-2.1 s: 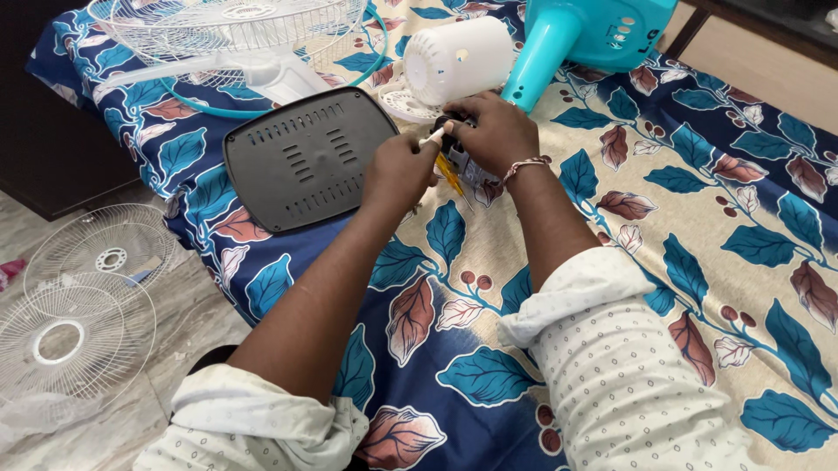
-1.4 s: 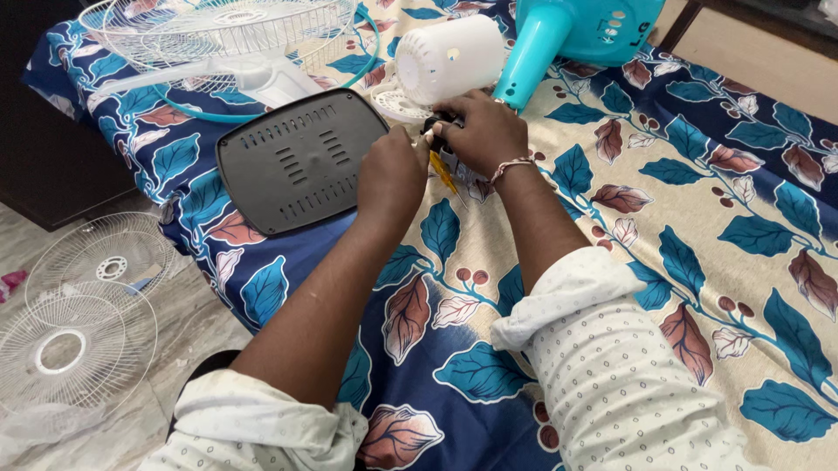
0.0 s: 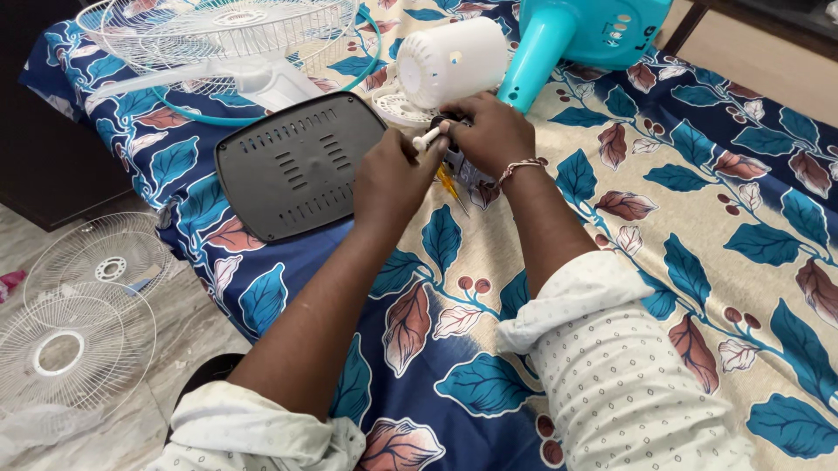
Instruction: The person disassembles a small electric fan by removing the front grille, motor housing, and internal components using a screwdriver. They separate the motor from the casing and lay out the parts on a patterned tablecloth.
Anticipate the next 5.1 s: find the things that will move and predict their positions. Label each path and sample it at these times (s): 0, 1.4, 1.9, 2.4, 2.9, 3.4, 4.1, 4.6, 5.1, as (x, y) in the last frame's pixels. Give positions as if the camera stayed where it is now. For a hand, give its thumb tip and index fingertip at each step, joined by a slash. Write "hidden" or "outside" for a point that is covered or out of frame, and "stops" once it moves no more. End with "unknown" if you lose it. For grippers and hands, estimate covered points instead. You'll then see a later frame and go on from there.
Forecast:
grey and black fan motor: (456, 147) (454, 146) (456, 150) (454, 147) (455, 145) (454, 137) (450, 132) stops
left hand: (440, 140)/(411, 156) (424, 127)/(409, 148) (431, 132)/(403, 147) (412, 125)/(423, 163) (417, 132)/(413, 154) (429, 135)/(399, 130) (431, 137)/(401, 126) (424, 127)/(406, 150) (424, 131)/(409, 156)

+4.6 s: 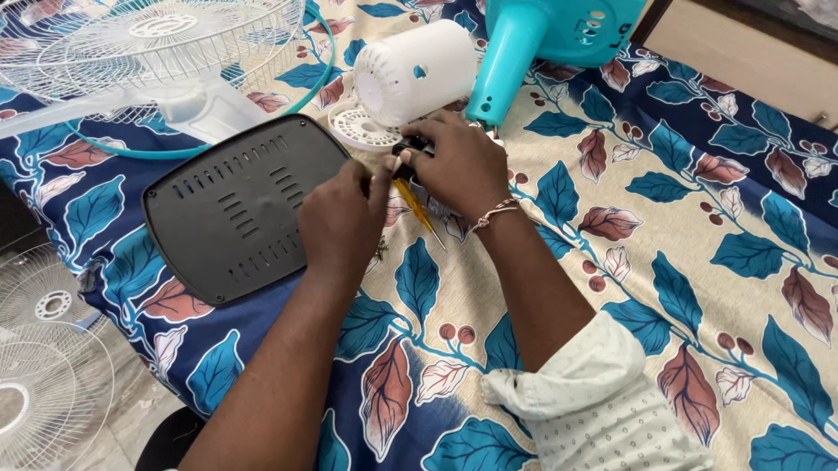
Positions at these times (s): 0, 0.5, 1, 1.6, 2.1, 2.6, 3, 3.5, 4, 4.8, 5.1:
grey and black fan motor: (419, 160) (413, 162) (416, 161) (422, 167) (426, 163) (423, 165) (422, 167) (432, 178) (443, 190) (423, 168) (422, 160)
small white plastic oscillation knob: (395, 164) (392, 165) (389, 171) (391, 164) (393, 161) (396, 160) (395, 161) (398, 177) (420, 211) (433, 196) (418, 190)
left hand: (388, 163)/(370, 188) (389, 166)/(375, 192) (393, 182)/(373, 178) (384, 181)/(371, 168) (397, 177)/(378, 165) (385, 160)/(372, 180) (382, 160)/(369, 176) (367, 164)/(363, 158) (413, 203)/(407, 138) (409, 193)/(397, 147) (412, 188)/(395, 147)
right hand: (402, 155)/(407, 136) (402, 155)/(405, 135) (404, 156)/(409, 135) (413, 148)/(414, 127) (413, 144)/(416, 126) (412, 146)/(415, 129) (411, 146)/(416, 128) (408, 161)/(402, 139) (437, 148)/(420, 155) (434, 126)/(448, 133) (413, 194)/(434, 187)

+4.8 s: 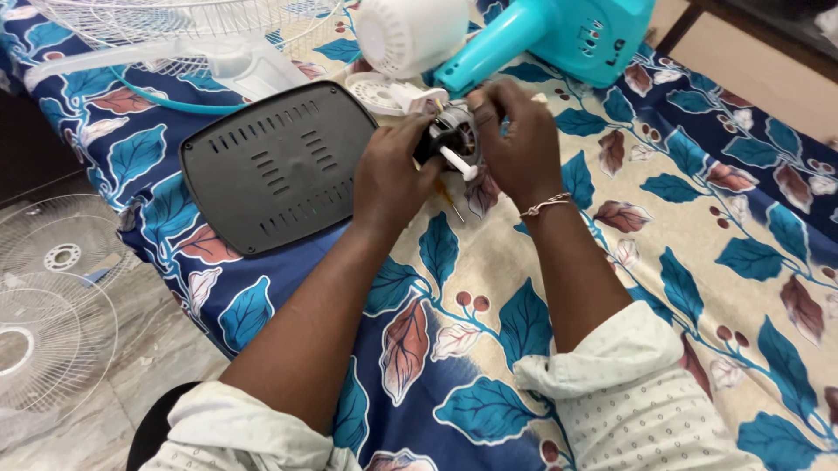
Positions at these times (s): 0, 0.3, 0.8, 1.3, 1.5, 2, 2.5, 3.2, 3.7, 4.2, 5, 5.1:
small white plastic oscillation knob: (460, 164) (447, 156) (454, 157) (445, 150) (448, 152) stops
right hand: (471, 94)/(479, 104) (443, 158)/(461, 155) (450, 171)/(462, 151) (453, 147)/(460, 158) (462, 145)/(455, 163) (468, 150)/(449, 174) (453, 157)/(464, 160) (471, 130)/(460, 175) (469, 129)/(465, 181) (442, 162)/(475, 160) (462, 160)/(481, 146) (467, 155)/(478, 163)

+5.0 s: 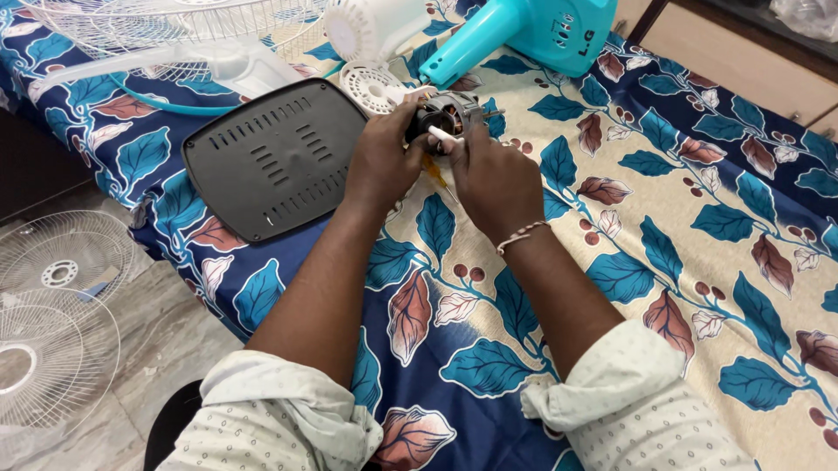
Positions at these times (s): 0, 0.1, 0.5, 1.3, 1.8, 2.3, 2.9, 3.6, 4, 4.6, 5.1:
small white plastic oscillation knob: (444, 136) (444, 140) (446, 138) (449, 140) (448, 141) (444, 142) (447, 145) (444, 154) (461, 158) (439, 185) (429, 179)
right hand: (453, 145)/(469, 132) (457, 140)/(468, 149) (442, 146)/(465, 146) (446, 155)/(465, 160) (450, 146)/(463, 148) (454, 142)/(470, 145) (465, 124)/(464, 164) (450, 136)/(469, 155) (463, 151)/(469, 168) (438, 192)/(440, 179) (440, 157)/(443, 163)

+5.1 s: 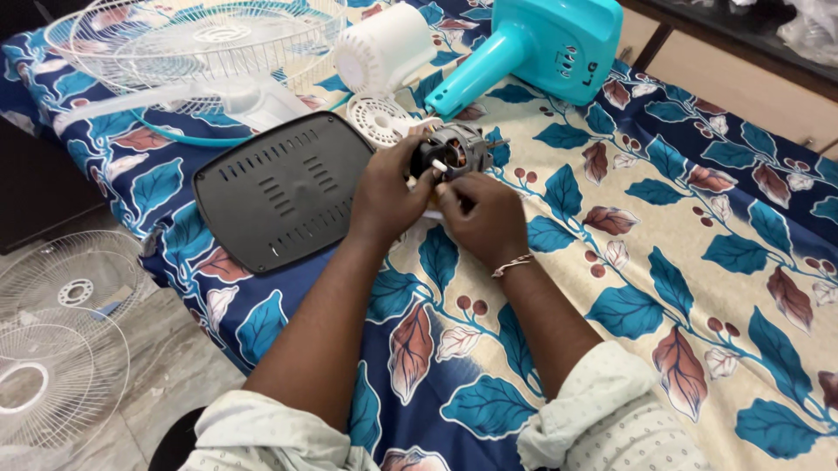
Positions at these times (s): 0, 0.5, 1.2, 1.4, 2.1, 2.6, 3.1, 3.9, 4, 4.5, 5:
turquoise fan base stand: (540, 47) (540, 47) (540, 47) (540, 47) (540, 47) (540, 47) (526, 35) (524, 74) (527, 75) (581, 81) (621, 80)
left hand: (435, 174)/(425, 140) (433, 174)/(421, 135) (431, 171)/(417, 133) (426, 169)/(415, 131) (420, 174)/(420, 132) (416, 170)/(419, 129) (413, 166)/(421, 126) (420, 166)/(423, 127) (420, 168)/(424, 130) (415, 177)/(415, 138) (431, 168)/(408, 126)
right hand: (443, 188)/(447, 194) (457, 152)/(483, 119) (443, 168)/(479, 125) (440, 173)/(481, 126) (437, 185)/(484, 128) (466, 146)/(487, 126) (548, 61)/(600, 4) (530, 135)/(559, 118) (527, 140)/(558, 119) (617, 86)/(653, 71) (689, 70)/(720, 49)

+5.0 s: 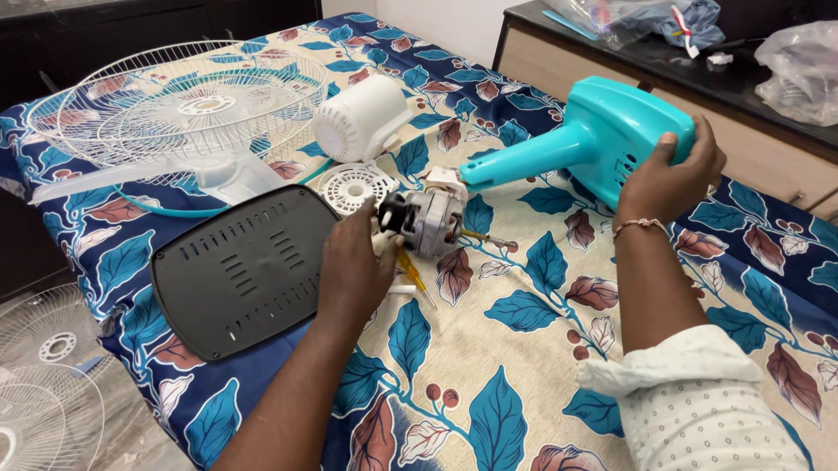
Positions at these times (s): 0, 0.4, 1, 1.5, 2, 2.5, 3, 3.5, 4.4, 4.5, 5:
grey and black fan motor: (427, 220) (429, 217) (425, 215) (433, 213) (439, 201) (434, 204) (438, 195) (425, 180) (411, 175) stops
turquoise fan base stand: (602, 141) (601, 141) (600, 142) (600, 142) (616, 145) (636, 140) (646, 140) (662, 145) (646, 128) (642, 125) (636, 125)
left hand: (397, 241)/(372, 199) (411, 243)/(375, 200) (407, 246)/(377, 206) (433, 251)/(385, 204) (459, 231)/(411, 180) (443, 249)/(427, 169) (445, 238)/(438, 162) (439, 214)/(417, 153) (421, 208)/(359, 128) (419, 210)/(359, 128) (417, 214)/(366, 133)
right hand: (667, 138)/(698, 119) (604, 150)/(616, 135) (494, 176)/(483, 194) (493, 175)/(490, 176) (518, 163)/(509, 172) (540, 154)/(533, 163) (561, 150)/(540, 153) (567, 146)/(542, 140) (569, 141)/(539, 132) (568, 140)/(537, 133) (564, 137)/(531, 127)

